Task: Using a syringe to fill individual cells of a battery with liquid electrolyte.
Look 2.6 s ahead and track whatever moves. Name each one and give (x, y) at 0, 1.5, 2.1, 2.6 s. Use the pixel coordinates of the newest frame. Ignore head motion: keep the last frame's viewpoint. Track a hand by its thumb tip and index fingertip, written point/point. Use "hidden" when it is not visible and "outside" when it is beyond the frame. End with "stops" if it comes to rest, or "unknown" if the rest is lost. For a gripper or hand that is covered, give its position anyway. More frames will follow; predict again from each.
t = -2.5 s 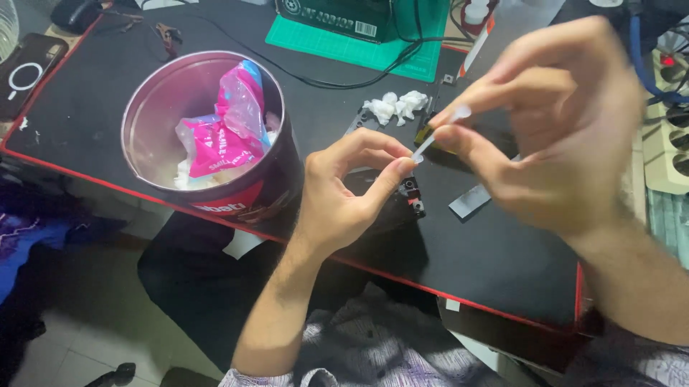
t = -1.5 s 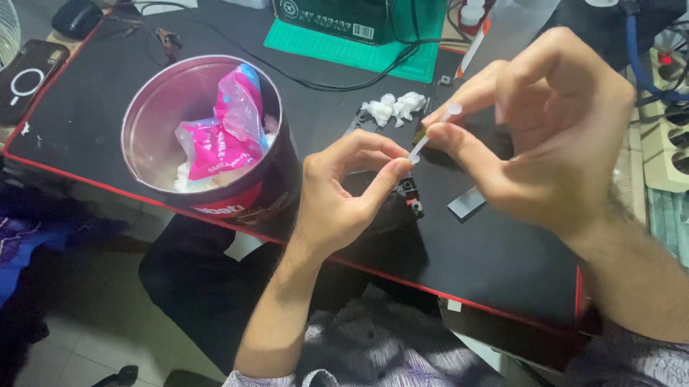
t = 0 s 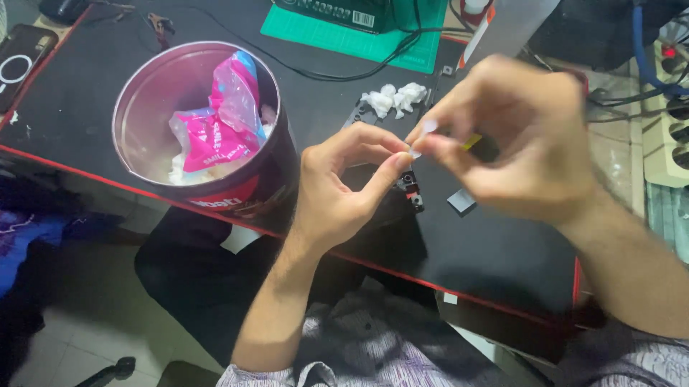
right hand: (421, 133)/(484, 118) (422, 133)/(498, 149) (420, 125)/(503, 153) (425, 122)/(500, 158)

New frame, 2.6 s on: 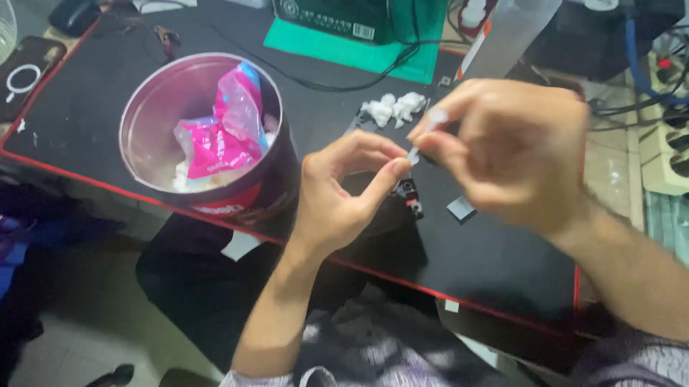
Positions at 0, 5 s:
left hand: (407, 163)/(400, 162) (389, 183)/(384, 160)

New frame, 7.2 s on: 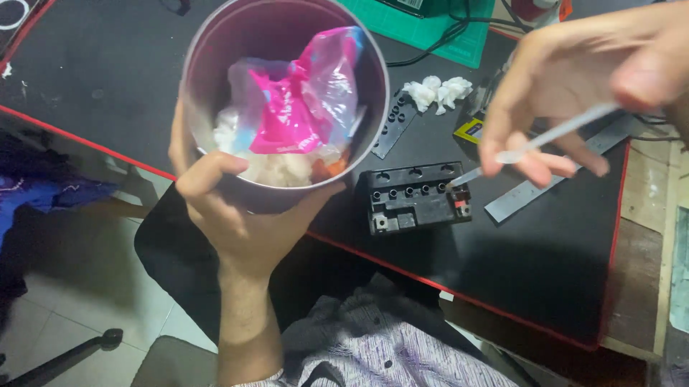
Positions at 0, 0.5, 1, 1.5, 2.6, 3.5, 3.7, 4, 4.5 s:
clear plastic syringe: (522, 151) (511, 151) (465, 103) (448, 183) (452, 121) (358, 39) (313, 32) hidden hidden
round Nabati tin holding wrappers and tissues: (283, 102) (305, 108) (310, 101) (310, 104) (303, 106) (217, 140) stops
left hand: (344, 183)/(233, 160) (335, 184)/(262, 169) (340, 176)/(265, 172) (345, 183)/(254, 170) (344, 184)/(247, 168) (176, 175)/(76, 105) (211, 100)/(199, 57) (314, 20)/(306, 33) outside/(282, 9)
right hand: (629, 105)/(496, 181) (607, 163)/(570, 171) (553, 84)/(466, 139) (517, 51)/(460, 94) (520, 134)/(481, 146) outside outside/(328, 20) (304, 24)/(322, 59) (309, 51)/(354, 89)

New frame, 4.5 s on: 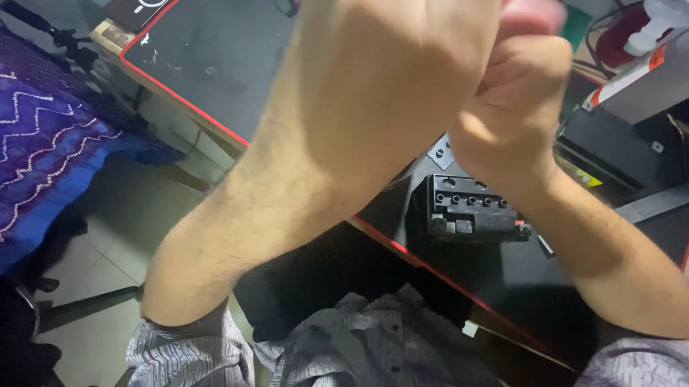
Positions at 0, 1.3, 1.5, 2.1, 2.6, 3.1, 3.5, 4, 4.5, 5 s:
clear plastic syringe: hidden hidden hidden hidden hidden (433, 126) (439, 123) (448, 119) (441, 135) (556, 110)
left hand: outside/(448, 22) (470, 83)/(468, 90) (465, 82)/(476, 84) (509, 95)/(511, 94) (508, 106)/(506, 96) (485, 131)/(484, 126) (497, 106)/(468, 116) (446, 153)/(450, 143) (440, 145)/(437, 87) (420, 199)/(401, 71)
right hand: (427, 60)/(455, 98) (426, 79)/(404, 104) (411, 77)/(396, 99) (422, 81)/(457, 134) (454, 93)/(408, 121) (451, 151)/(407, 142) (425, 118)/(417, 143) (423, 126)/(408, 139) (429, 132)/(425, 150) (419, 157)/(416, 169)

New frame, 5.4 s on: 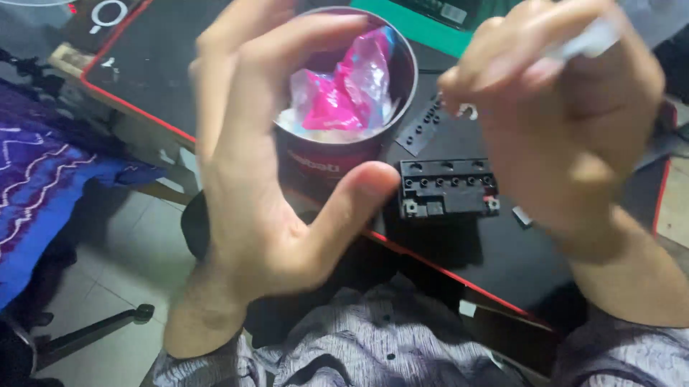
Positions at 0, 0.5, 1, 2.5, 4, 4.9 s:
clear plastic syringe: (565, 52) (596, 140) (567, 145) hidden (519, 160) hidden
round Nabati tin holding wrappers and tissues: (342, 97) (322, 95) (337, 90) stops
left hand: (383, 173)/(354, 33) (351, 159)/(259, 90) (353, 162)/(265, 90) (532, 134)/(529, 129) (560, 108)/(549, 115) (504, 141)/(543, 139)
right hand: (525, 59)/(497, 71) (637, 115)/(613, 149) (588, 124)/(576, 158) (519, 156)/(492, 158) (513, 164)/(515, 161) (513, 167)/(535, 163)

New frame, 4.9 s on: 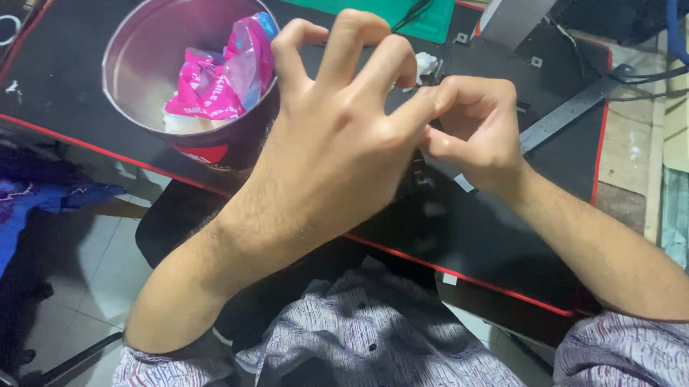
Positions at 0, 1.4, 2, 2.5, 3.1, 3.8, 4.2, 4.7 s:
clear plastic syringe: hidden (420, 118) (418, 121) (417, 124) (419, 121) (406, 140) (405, 143) (419, 120)
left hand: (385, 109)/(416, 101) (402, 24)/(426, 30) (428, 110)/(402, 126) (436, 53)/(428, 54) (439, 65)/(420, 74) (420, 107)/(414, 125) (416, 111)/(402, 113) (425, 65)/(422, 67)
right hand: (417, 133)/(441, 126) (416, 129)/(431, 126) (419, 132)/(435, 129) (415, 129)/(424, 128) (416, 129)/(428, 128) (424, 131)/(430, 124) (418, 130)/(421, 126) (419, 130)/(424, 127)

